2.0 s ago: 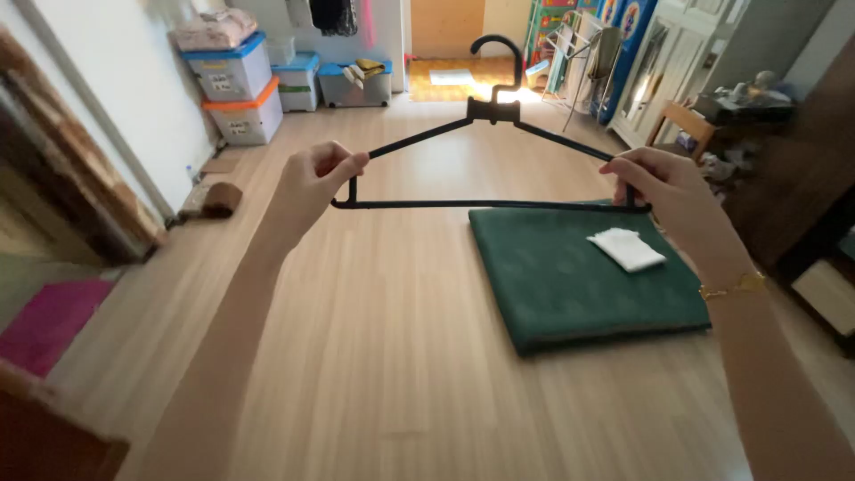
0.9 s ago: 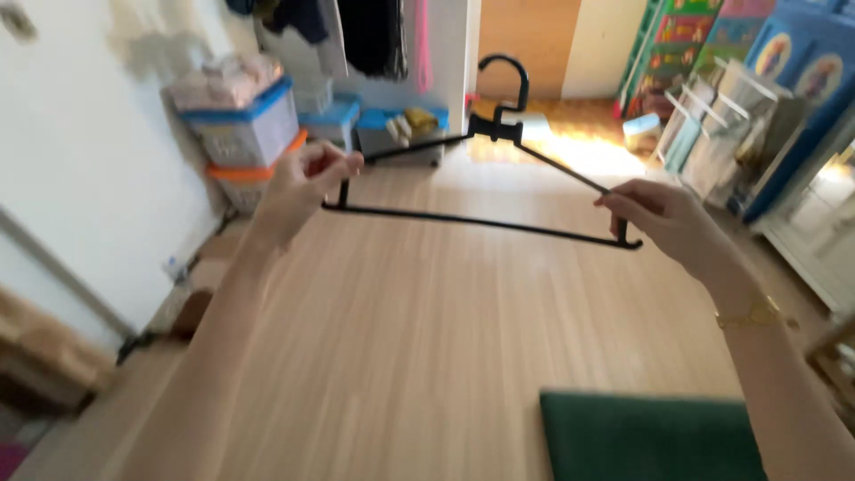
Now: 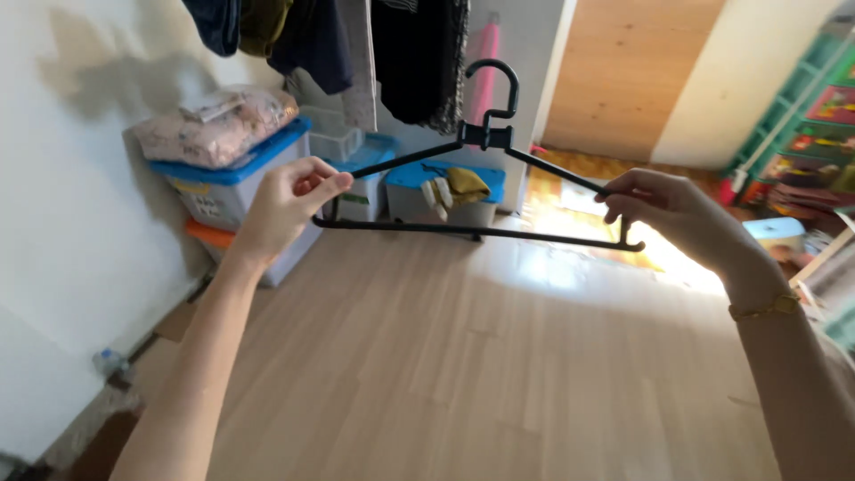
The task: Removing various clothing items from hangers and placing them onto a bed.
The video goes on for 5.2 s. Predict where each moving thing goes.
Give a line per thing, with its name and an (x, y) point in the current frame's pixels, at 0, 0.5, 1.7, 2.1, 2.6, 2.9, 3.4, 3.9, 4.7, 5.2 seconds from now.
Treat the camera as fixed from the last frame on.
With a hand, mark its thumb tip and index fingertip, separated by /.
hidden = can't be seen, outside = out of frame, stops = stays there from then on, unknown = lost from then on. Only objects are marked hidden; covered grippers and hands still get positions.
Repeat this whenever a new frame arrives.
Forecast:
black plastic hanger: (482, 171) (493, 97) outside (348, 0) hidden hidden hidden hidden hidden hidden
striped giraffe baby T-shirt: hidden outside outside outside outside outside (378, 20) (379, 16) (559, 98) (777, 223)
left hand: (353, 178)/(341, 196) (394, 97)/(389, 107) (330, 58)/(331, 63) (348, 53)/(349, 59) (405, 30)/(399, 29) (408, 14)/(405, 9) (378, 60)/(374, 61) (369, 57)/(371, 64) (490, 38)/(472, 25) (737, 65)/(730, 87)
right hand: (611, 204)/(600, 206) (586, 125)/(576, 129) outside (369, 28)/(363, 16) outside outside outside outside (666, 28)/(668, 38) outside

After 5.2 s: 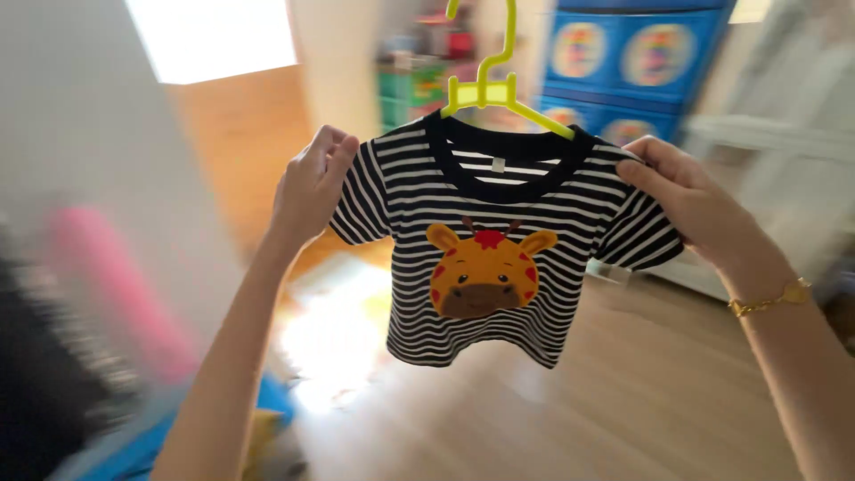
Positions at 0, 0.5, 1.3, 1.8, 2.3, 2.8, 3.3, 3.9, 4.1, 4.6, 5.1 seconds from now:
striped giraffe baby T-shirt: (486, 247) outside hidden hidden hidden hidden hidden hidden hidden hidden hidden
lime green hanger: (484, 96) outside hidden hidden hidden hidden hidden hidden hidden hidden hidden
left hand: (352, 140)/(348, 157) (739, 156)/(706, 168) unknown
right hand: (620, 164)/(618, 172) outside unknown

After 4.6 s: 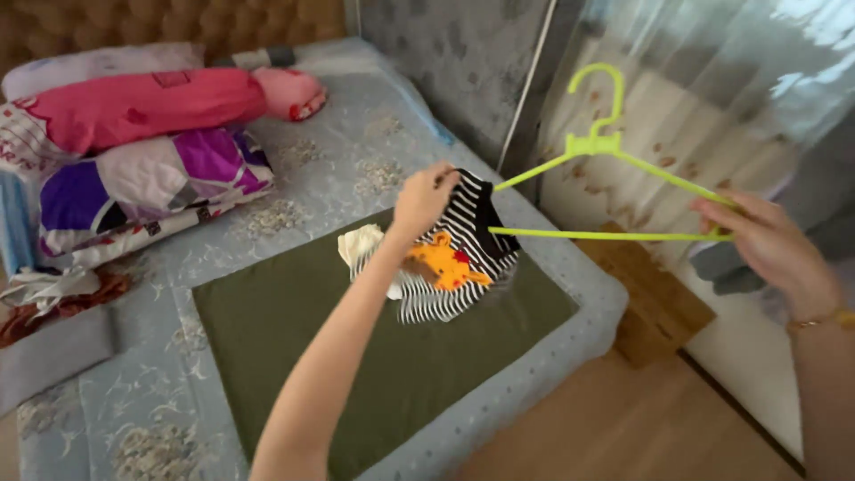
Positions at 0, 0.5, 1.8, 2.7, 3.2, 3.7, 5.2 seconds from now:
lime green hanger: (594, 176) (596, 139) (191, 128) hidden hidden hidden hidden
left hand: (455, 174)/(459, 178) (441, 185)/(445, 186) outside unknown
right hand: (705, 206)/(698, 221) (673, 159)/(666, 168) (342, 106)/(337, 120) unknown

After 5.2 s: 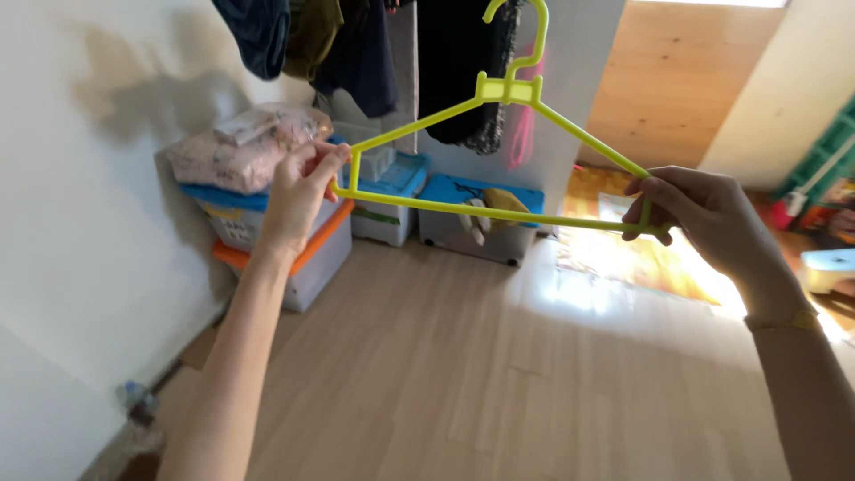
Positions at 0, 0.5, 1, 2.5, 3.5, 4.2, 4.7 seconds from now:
lime green hanger: (505, 131) (499, 21) outside (360, 45) hidden hidden hidden
black cowl-neck top: (457, 69) (457, 69) (457, 69) (457, 69) (463, 101) (483, 102) (573, 100)
left hand: (345, 147)/(348, 162) (358, 103)/(356, 104) (364, 97)/(367, 103) (448, 84)/(444, 85) (437, 62)/(435, 64) (435, 53)/(437, 62) (482, 70)/(474, 73)
right hand: (645, 183)/(626, 203) (587, 78)/(581, 92) (494, 18)/(487, 31) (441, 30)/(453, 37) outside outside outside

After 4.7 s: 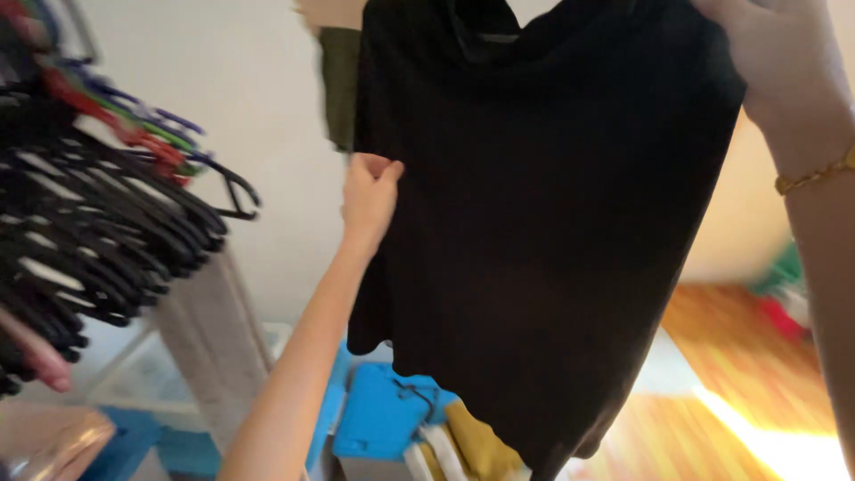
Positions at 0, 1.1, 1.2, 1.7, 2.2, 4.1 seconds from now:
black cowl-neck top: (528, 214) outside outside hidden hidden hidden
left hand: (396, 163)/(385, 165) outside outside unknown

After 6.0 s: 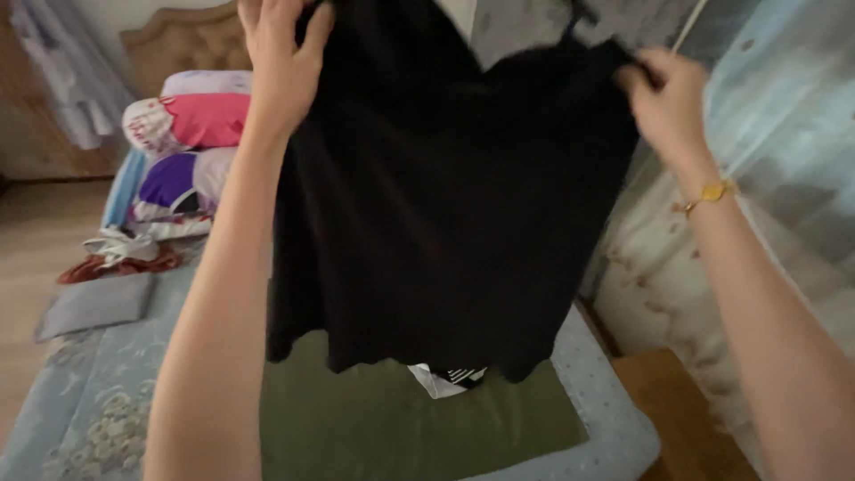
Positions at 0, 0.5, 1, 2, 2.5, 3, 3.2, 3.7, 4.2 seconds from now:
black cowl-neck top: (441, 194) (441, 279) (429, 303) (408, 308) (406, 317) stops
dark gray curved hanger: (574, 16) (492, 131) (448, 139) (427, 157) (421, 163) (409, 179) (415, 162) (442, 166) (400, 160)
left hand: (327, 25)/(331, 14) (362, 156)/(360, 151) (307, 187)/(307, 182) (313, 187)/(315, 189) (350, 197)/(336, 183) (356, 160)/(350, 170) (347, 188)/(319, 176) (340, 203)/(324, 214) (287, 223)/(281, 238)
right hand: (622, 70)/(618, 77) (532, 194)/(541, 188) (533, 176)/(528, 168) (532, 154)/(528, 170) (527, 166)/(525, 184) (515, 179)/(514, 194) (527, 178)/(524, 196) (536, 183)/(537, 178) (546, 178)/(540, 184)

